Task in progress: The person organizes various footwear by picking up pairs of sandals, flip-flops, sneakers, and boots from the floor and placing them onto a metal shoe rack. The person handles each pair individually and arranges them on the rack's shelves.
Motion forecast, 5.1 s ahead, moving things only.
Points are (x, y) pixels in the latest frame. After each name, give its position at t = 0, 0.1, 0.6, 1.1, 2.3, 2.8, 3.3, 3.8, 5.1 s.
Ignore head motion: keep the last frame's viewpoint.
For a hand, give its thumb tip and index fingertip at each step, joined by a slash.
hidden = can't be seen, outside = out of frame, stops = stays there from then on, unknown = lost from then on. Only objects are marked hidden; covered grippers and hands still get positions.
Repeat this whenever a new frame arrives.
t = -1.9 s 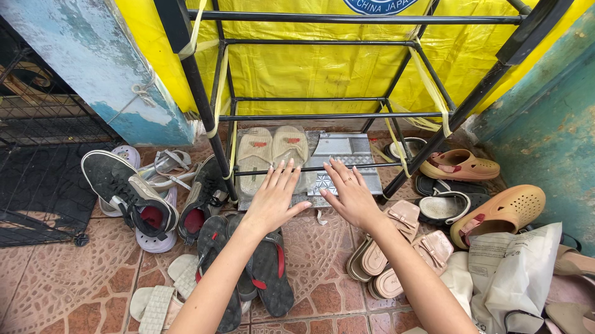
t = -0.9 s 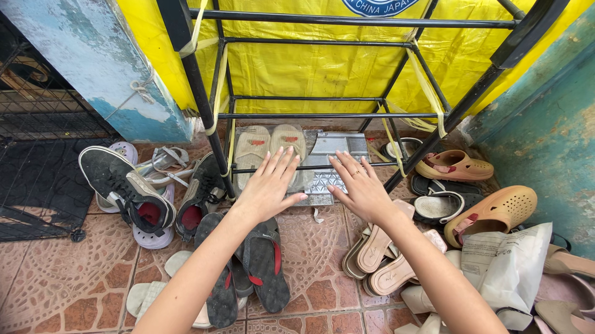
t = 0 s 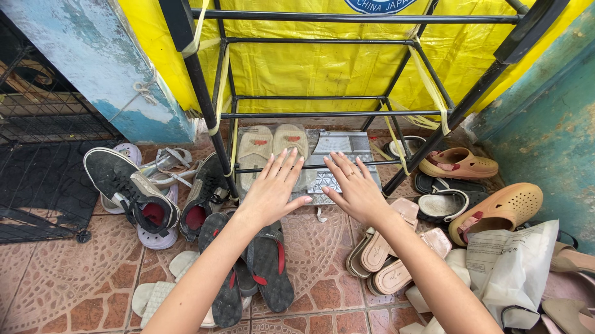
black flip-flop with red strap: (226, 276) (226, 276) (226, 276) (226, 276) (226, 276) (226, 276) (226, 276) (226, 276) (206, 259)
black flip-flop with red strap: (269, 264) (269, 264) (269, 264) (269, 264) (269, 264) (269, 264) (269, 264) (269, 264) (258, 249)
left hand: (311, 200)/(298, 157) (311, 201)/(299, 158) (309, 200)/(297, 161) (266, 159)/(294, 153) (319, 204)/(307, 161) (304, 203)/(291, 163) (250, 231)/(231, 205) (238, 259)/(208, 241) (242, 263)/(209, 248)
right hand: (325, 189)/(328, 157) (324, 188)/(327, 156) (322, 188)/(326, 160) (358, 159)/(335, 153) (330, 191)/(334, 160) (327, 194)/(332, 162) (281, 226)/(284, 195) (256, 259)/(258, 225) (263, 298)/(279, 259)

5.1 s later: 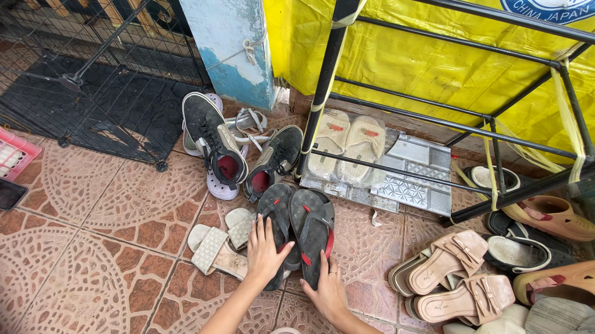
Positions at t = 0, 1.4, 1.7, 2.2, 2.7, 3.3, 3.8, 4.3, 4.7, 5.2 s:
black flip-flop with red strap: (274, 232) (312, 199) (320, 184) (322, 179) (323, 183) (333, 180) (335, 149) (330, 141) stops
black flip-flop with red strap: (312, 237) (373, 177) (371, 157) (366, 147) stops
left hand: (292, 243)/(265, 218) (311, 233)/(298, 202) (316, 219)/(303, 189) (318, 216)/(305, 185) (319, 220)/(307, 189) (333, 212)/(322, 186) (341, 174)/(326, 152) (341, 162)/(321, 144) (338, 156)/(323, 134) (340, 161)/(323, 139)
right hand: (302, 283)/(326, 252) (346, 213)/(375, 198) (346, 189)/(374, 177) (340, 174)/(368, 162) (339, 175)/(367, 163) (361, 233)/(385, 215) (381, 250)/(406, 232) (381, 243)/(404, 226) stops

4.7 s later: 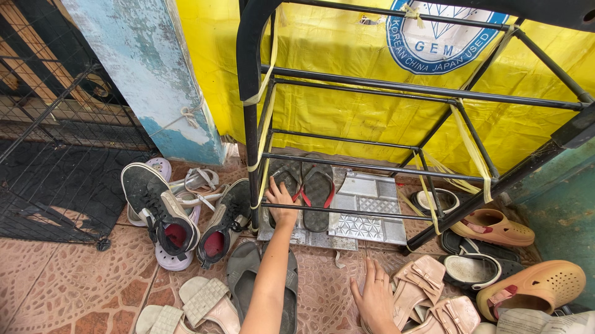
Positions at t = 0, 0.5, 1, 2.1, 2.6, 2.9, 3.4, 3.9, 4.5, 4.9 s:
gray cross-strap slide: (244, 280) (244, 280) (244, 280) (254, 291) (256, 291) (256, 288) (256, 289) (272, 280) (294, 239) (294, 231)
gray cross-strap slide: (288, 293) (288, 293) (288, 293) (284, 291) (285, 291) (285, 290) (289, 290) (315, 285) (335, 282) (335, 281)
left hand: (297, 201)/(280, 182) (300, 206)/(280, 187) (262, 281)/(246, 254) (258, 285)/(243, 261) (260, 274)/(249, 251) (257, 272)/(251, 252) (254, 269)/(253, 253) (269, 265)/(274, 243) (289, 226)/(292, 207) (291, 216)/(296, 198)
right hand: (352, 280)/(371, 258) (352, 282)/(370, 259) (323, 280)/(339, 254) (284, 285)/(282, 253) (292, 281)/(285, 252) (291, 275)/(285, 252) (298, 275)/(293, 254) (322, 273)/(318, 249) (343, 271)/(341, 246) (343, 270)/(342, 247)

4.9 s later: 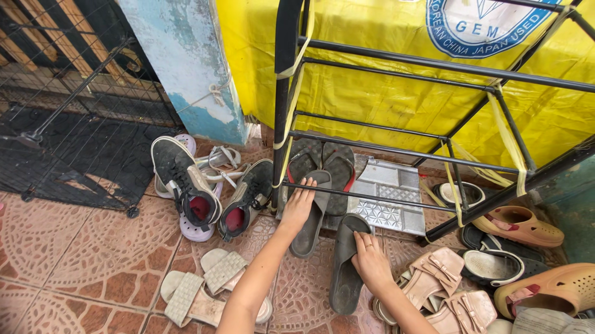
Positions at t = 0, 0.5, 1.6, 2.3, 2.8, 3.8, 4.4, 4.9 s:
gray cross-strap slide: (311, 212) (311, 194) (308, 187) (304, 164) (304, 170) stops
gray cross-strap slide: (349, 264) (348, 261) (347, 259) (350, 258) (347, 261) (350, 244) (341, 194) (343, 167)
left hand: (307, 198)/(314, 181) (302, 180)/(311, 161) (315, 222)/(286, 205) (314, 194)/(285, 178) (347, 264)/(329, 238) (345, 254)/(325, 232) (266, 310)/(248, 286) (236, 300)/(208, 281)
right hand: (357, 255)/(357, 232) (357, 255)/(357, 232) (356, 252)/(356, 230) (358, 251)/(360, 228) (355, 253)/(355, 228) (338, 284)/(373, 265) (327, 221)/(359, 209) (326, 195)/(357, 184)

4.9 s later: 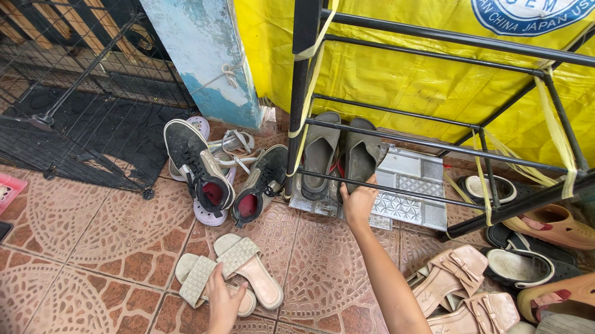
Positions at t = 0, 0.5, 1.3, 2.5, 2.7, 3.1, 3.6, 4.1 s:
cream woven-strap sandal: (210, 286) (214, 284) (215, 287) (211, 284) (216, 279) (237, 271) (306, 275) (338, 274)
cream woven-strap sandal: (250, 268) (250, 268) (250, 268) (247, 268) (257, 265) (277, 257) (347, 265) (396, 277)
left hand: (246, 284)/(219, 264) (248, 299)/(203, 300) (260, 297)/(217, 300) (260, 291)/(228, 292) (261, 293)/(233, 292) (275, 297)/(249, 291) (325, 320)/(306, 299) (343, 322)/(332, 295)
right hand: (341, 184)/(375, 175) (341, 190)/(378, 176) (267, 302)/(280, 263) (265, 302)/(271, 268) (272, 299)/(278, 268) (287, 295)/(297, 267) (340, 306)/(361, 284) (378, 314)/(405, 302)

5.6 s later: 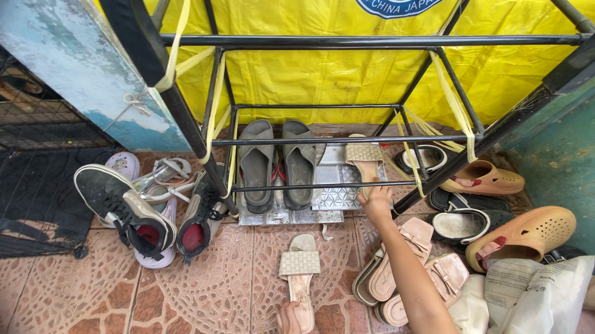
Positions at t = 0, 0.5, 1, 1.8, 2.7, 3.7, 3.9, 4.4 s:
cream woven-strap sandal: (299, 280) (301, 279) (306, 282) (323, 276) (338, 209) (331, 163) stops
left hand: (319, 314)/(296, 293) (310, 305)/(291, 291) outside/(299, 312) outside/(316, 317) (350, 257)/(332, 240) (349, 199)/(328, 181) (350, 200)/(328, 180) (358, 212)/(340, 190)
right hand: (357, 193)/(378, 176) (358, 192)/(378, 174) (356, 209)/(381, 188) (354, 261)/(376, 233) (365, 253)/(378, 225) (373, 247)/(387, 220) (375, 247)/(389, 219) (381, 251)/(396, 224)

